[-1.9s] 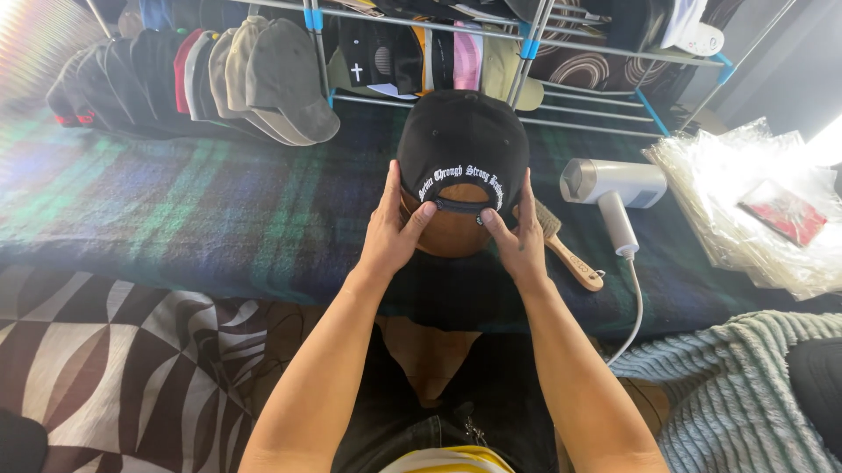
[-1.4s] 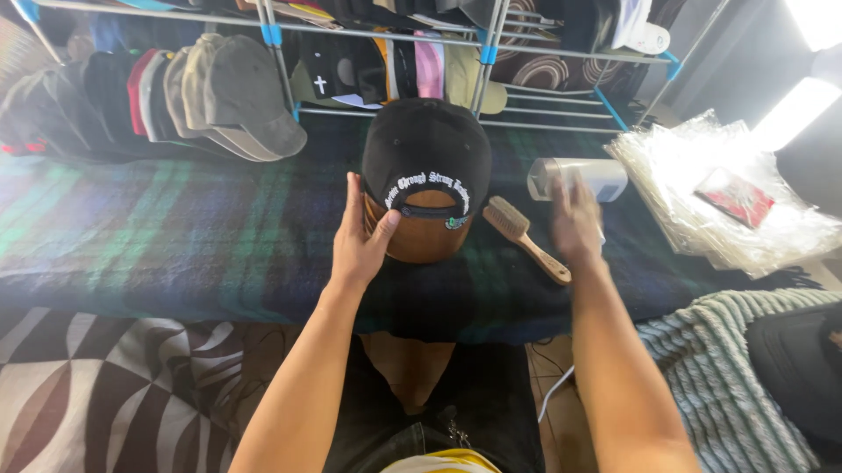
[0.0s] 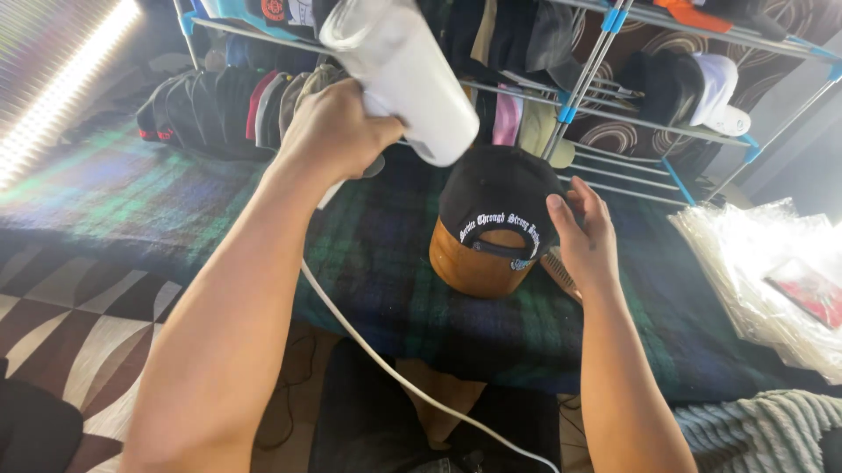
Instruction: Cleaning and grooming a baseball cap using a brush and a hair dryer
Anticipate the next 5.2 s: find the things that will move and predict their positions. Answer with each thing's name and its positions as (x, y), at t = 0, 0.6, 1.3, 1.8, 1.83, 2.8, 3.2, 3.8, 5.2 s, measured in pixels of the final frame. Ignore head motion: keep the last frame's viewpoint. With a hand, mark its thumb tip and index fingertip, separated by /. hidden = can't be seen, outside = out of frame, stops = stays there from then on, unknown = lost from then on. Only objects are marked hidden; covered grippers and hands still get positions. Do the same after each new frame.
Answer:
white handheld steamer (hair-dryer style): (401, 81) (483, 84) (420, 108) (396, 139) (395, 141) (383, 218) (407, 208) (392, 224) (389, 207)
left hand: (396, 122)/(373, 125) (449, 104)/(441, 94) (414, 135)/(387, 139) (395, 175)/(384, 179) (395, 177)/(384, 181) (388, 252)/(374, 260) (422, 249)/(404, 260) (413, 260)/(393, 271) (413, 239)/(393, 255)
right hand: (555, 198)/(574, 178) (565, 172)/(563, 169) (560, 184)/(549, 177) (563, 185)/(552, 177) (563, 185)/(552, 177) (563, 188)/(551, 178) (561, 188)/(549, 179) (561, 190)/(552, 180) (520, 169)/(541, 161)

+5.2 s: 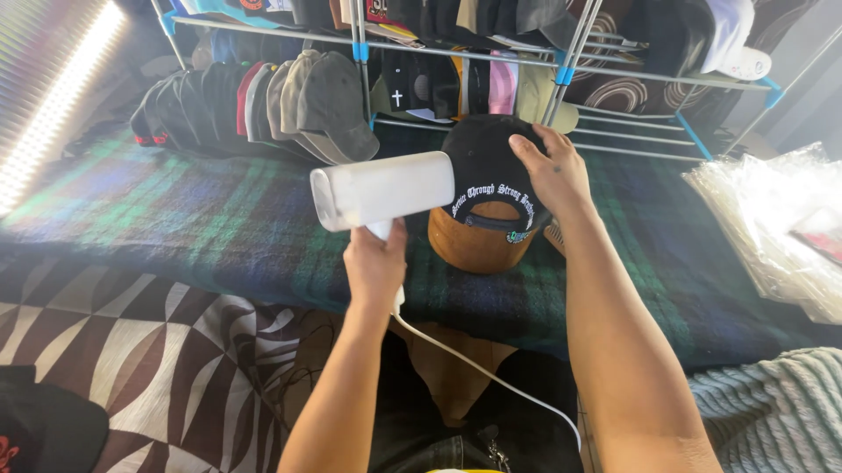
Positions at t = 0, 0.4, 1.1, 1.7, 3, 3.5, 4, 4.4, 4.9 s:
white handheld steamer (hair-dryer style): (383, 191) (383, 143) (376, 120) (471, 63) (507, 64) (516, 76) (535, 101) (535, 216) (648, 210)
left hand: (405, 221)/(387, 238) (384, 170)/(375, 182) (392, 152)/(365, 158) (443, 80)/(439, 62) (468, 97)/(456, 87) (471, 111)/(459, 94) (485, 153)/(469, 126) (471, 267)/(458, 217) (588, 268)/(576, 204)
right hand: (510, 138)/(534, 128) (510, 140)/(535, 128) (509, 137)/(532, 126) (538, 125)/(537, 125) (564, 138)/(551, 141) (566, 143)/(550, 139) (564, 144)/(554, 140) (575, 197)/(574, 181) (591, 242)/(571, 256)

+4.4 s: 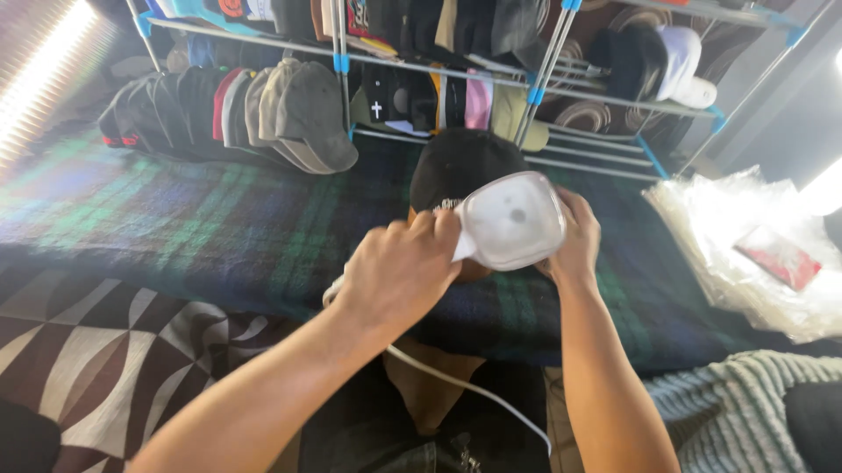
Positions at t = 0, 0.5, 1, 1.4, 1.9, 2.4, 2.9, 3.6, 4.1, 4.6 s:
white handheld steamer (hair-dryer style): (509, 221) (611, 215) (568, 101) (555, 81) (573, 101) (576, 169) (585, 136) (576, 238) (578, 242) (583, 203)
left hand: (448, 269)/(437, 220) (558, 269)/(547, 209) (438, 192)/(411, 160) (431, 210)/(407, 183) stops
right hand: (547, 204)/(545, 189) (560, 245)/(543, 258) (561, 143)/(575, 127) (563, 99)/(577, 101) (586, 110)/(593, 131) (589, 175)/(578, 205) (583, 173)/(600, 184) (550, 263)/(556, 276) (567, 263)/(560, 277) (589, 218)/(579, 234)

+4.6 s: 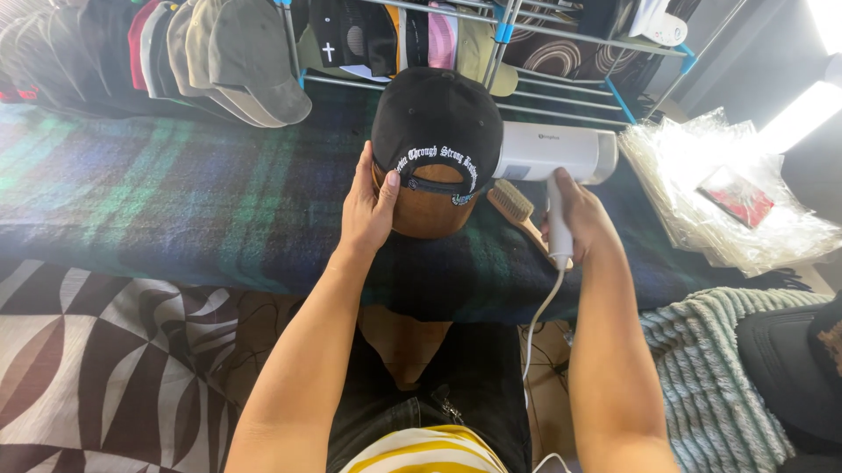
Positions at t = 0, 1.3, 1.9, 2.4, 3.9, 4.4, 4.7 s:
white handheld steamer (hair-dryer style): (555, 155) (532, 121) (539, 209) (550, 199) (541, 29) (538, 110) (543, 122)
right hand: (562, 170)/(551, 188) (513, 173)/(548, 165) (523, 234)/(532, 245) (535, 219)/(531, 228) (553, 42)/(575, 57) (553, 114)/(548, 145) (554, 129)/(550, 155)

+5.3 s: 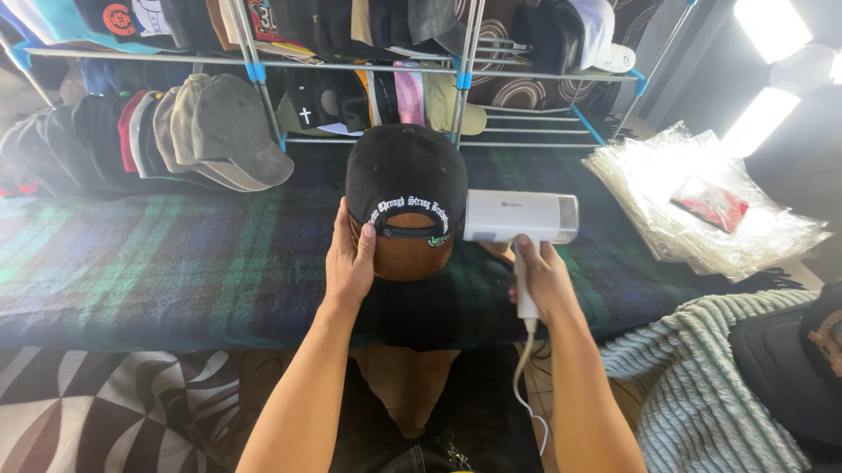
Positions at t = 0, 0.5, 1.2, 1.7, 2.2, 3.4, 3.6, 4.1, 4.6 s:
white handheld steamer (hair-dryer style): (521, 218) (526, 198) (515, 238) (531, 242) (469, 121) (533, 177) (523, 216) (521, 168) (417, 85)
right hand: (522, 237)/(520, 246) (513, 225)/(530, 227) (487, 267)/(482, 285) (511, 268)/(534, 263) (468, 172)/(502, 159) (543, 201)/(536, 211) (515, 237)/(517, 248) (510, 206)/(539, 202) (432, 98)/(453, 98)

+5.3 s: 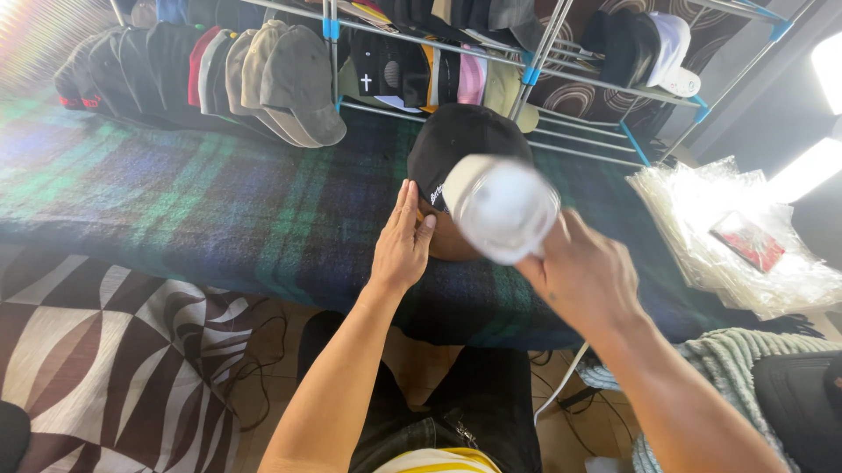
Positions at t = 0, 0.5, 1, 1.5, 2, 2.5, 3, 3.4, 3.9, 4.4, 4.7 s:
white handheld steamer (hair-dryer style): (500, 208) (559, 87) (571, 144) (575, 223) (569, 244) (572, 133) (588, 107) (572, 176) (586, 204) (585, 220) (425, 201)
left hand: (430, 219)/(413, 184) (431, 219)/(413, 183) (432, 220)/(413, 183) (432, 220)/(413, 183) (432, 221)/(411, 184) (433, 221)/(412, 185) (432, 222)/(411, 184) (431, 223)/(410, 186) (430, 221)/(410, 185) (496, 287)/(490, 258) (473, 264)/(459, 230)
right hand: (514, 254)/(545, 215) (562, 133)/(594, 115) (559, 195)/(593, 169) (543, 246)/(559, 258) (549, 268)/(561, 279) (559, 175)/(589, 174) (597, 119)/(601, 146) (579, 183)/(568, 210) (589, 227)/(577, 238) (557, 272)/(575, 244) (441, 312)/(451, 257)

